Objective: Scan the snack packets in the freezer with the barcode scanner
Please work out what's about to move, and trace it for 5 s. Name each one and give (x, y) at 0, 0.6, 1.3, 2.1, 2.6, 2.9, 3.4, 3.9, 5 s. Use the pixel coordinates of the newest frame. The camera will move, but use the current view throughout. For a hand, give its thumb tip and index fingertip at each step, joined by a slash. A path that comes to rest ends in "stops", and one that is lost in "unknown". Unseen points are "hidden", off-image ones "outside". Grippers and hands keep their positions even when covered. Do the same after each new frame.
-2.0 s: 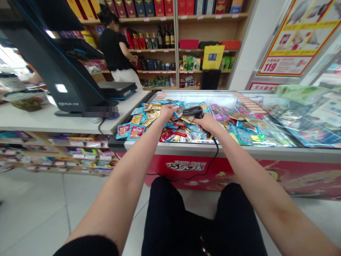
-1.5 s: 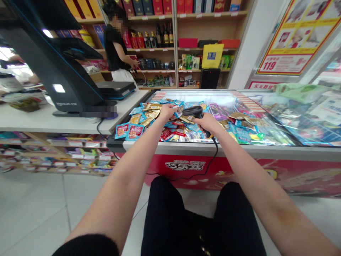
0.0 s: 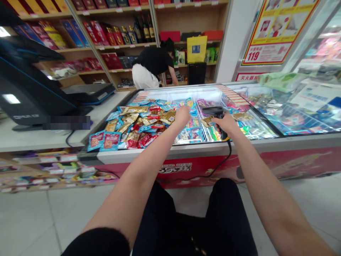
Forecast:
black barcode scanner: (215, 111) (182, 115) (167, 114) (165, 114) (166, 113) (166, 113) (173, 114) (220, 108) (198, 114)
gold snack packet: hidden (166, 116) (146, 118) (145, 117) (148, 115) (148, 116) (156, 114) (202, 109) (221, 113)
left hand: (187, 114)/(190, 110) (169, 121)/(163, 115) (150, 115)/(143, 114) (151, 116)/(143, 115) (151, 115)/(144, 113) (152, 115)/(145, 113) (158, 115)/(153, 110) (200, 114)/(200, 107) (170, 111)/(171, 106)
right hand: (211, 121)/(215, 121) (182, 125)/(185, 126) (168, 124)/(172, 126) (166, 124)/(169, 127) (167, 124)/(170, 126) (167, 124)/(171, 127) (173, 124)/(176, 126) (216, 118)/(220, 120) (196, 124)/(200, 125)

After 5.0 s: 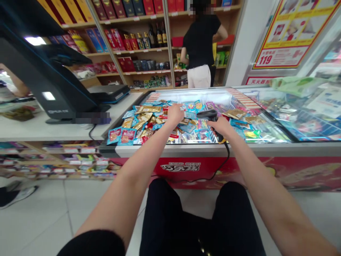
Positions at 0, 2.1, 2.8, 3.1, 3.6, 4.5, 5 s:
black barcode scanner: (209, 114) (176, 111) (189, 111) (211, 110) (264, 106) (208, 113) (182, 116)
gold snack packet: hidden hidden (176, 108) (196, 108) (238, 113) (238, 113) hidden
right hand: (207, 124)/(211, 125) (175, 121)/(178, 123) (187, 120)/(191, 123) (207, 119)/(212, 122) (253, 115)/(258, 117) (205, 121)/(209, 123) (181, 124)/(184, 125)

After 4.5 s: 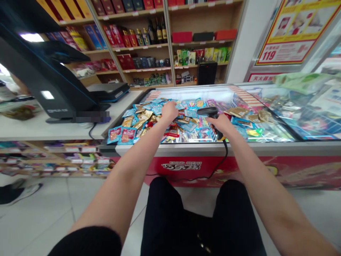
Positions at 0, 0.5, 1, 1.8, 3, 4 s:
black barcode scanner: (209, 111) (183, 114) (176, 114) (168, 115) (176, 114) (257, 108)
gold snack packet: hidden (165, 118) (155, 117) (156, 114) (165, 112) (232, 107)
left hand: (176, 109)/(176, 105) (167, 123)/(161, 117) (154, 115)/(149, 113) (154, 114)/(151, 113) (162, 113)/(158, 113) (233, 110)/(230, 105)
right hand: (206, 120)/(210, 122) (181, 122)/(185, 124) (174, 124)/(178, 125) (167, 125)/(172, 130) (176, 124)/(182, 130) (249, 117)/(254, 119)

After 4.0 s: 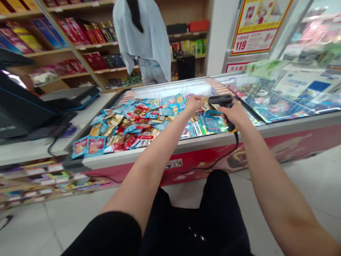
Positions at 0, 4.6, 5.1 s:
black barcode scanner: (223, 100) (225, 101) (192, 109)
left hand: (205, 104)/(202, 99) (208, 103)/(208, 99) (172, 107)/(175, 103)
right hand: (217, 110)/(221, 111) (219, 111)/(224, 112) (190, 118)/(194, 119)

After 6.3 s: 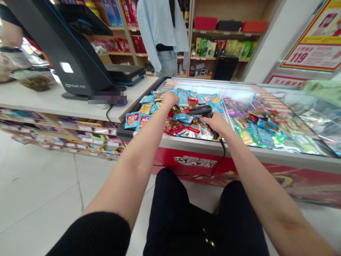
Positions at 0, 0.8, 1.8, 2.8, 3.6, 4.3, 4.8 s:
black barcode scanner: (202, 110) (212, 109) (223, 110) (322, 119) (237, 113) (202, 110) (214, 110)
blue snack packet: (183, 99) (188, 101) (198, 104) (279, 119) hidden hidden hidden
right hand: (199, 120)/(205, 122) (208, 118)/(213, 121) (218, 119)/(222, 123) (304, 126)/(311, 130) (231, 122)/(236, 125) (198, 120)/(203, 122) (210, 119)/(215, 121)

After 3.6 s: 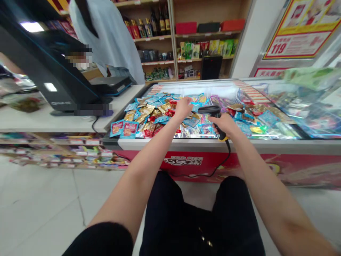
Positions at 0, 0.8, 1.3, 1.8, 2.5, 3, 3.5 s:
black barcode scanner: (212, 110) (179, 111) (190, 110) (190, 110) (192, 109) stops
blue snack packet: hidden (165, 121) (165, 121) (168, 122) (170, 111) (168, 106) hidden
left hand: (190, 106)/(193, 101) (141, 114)/(141, 110) (168, 119)/(164, 113) (170, 121)/(166, 116) (169, 120)/(169, 103) (167, 107)/(167, 103) unknown
right hand: (208, 120)/(212, 121) (177, 121)/(181, 123) (188, 119)/(192, 121) (189, 119)/(192, 120) (191, 118)/(194, 120) (189, 116)/(193, 118) (192, 117)/(196, 114)

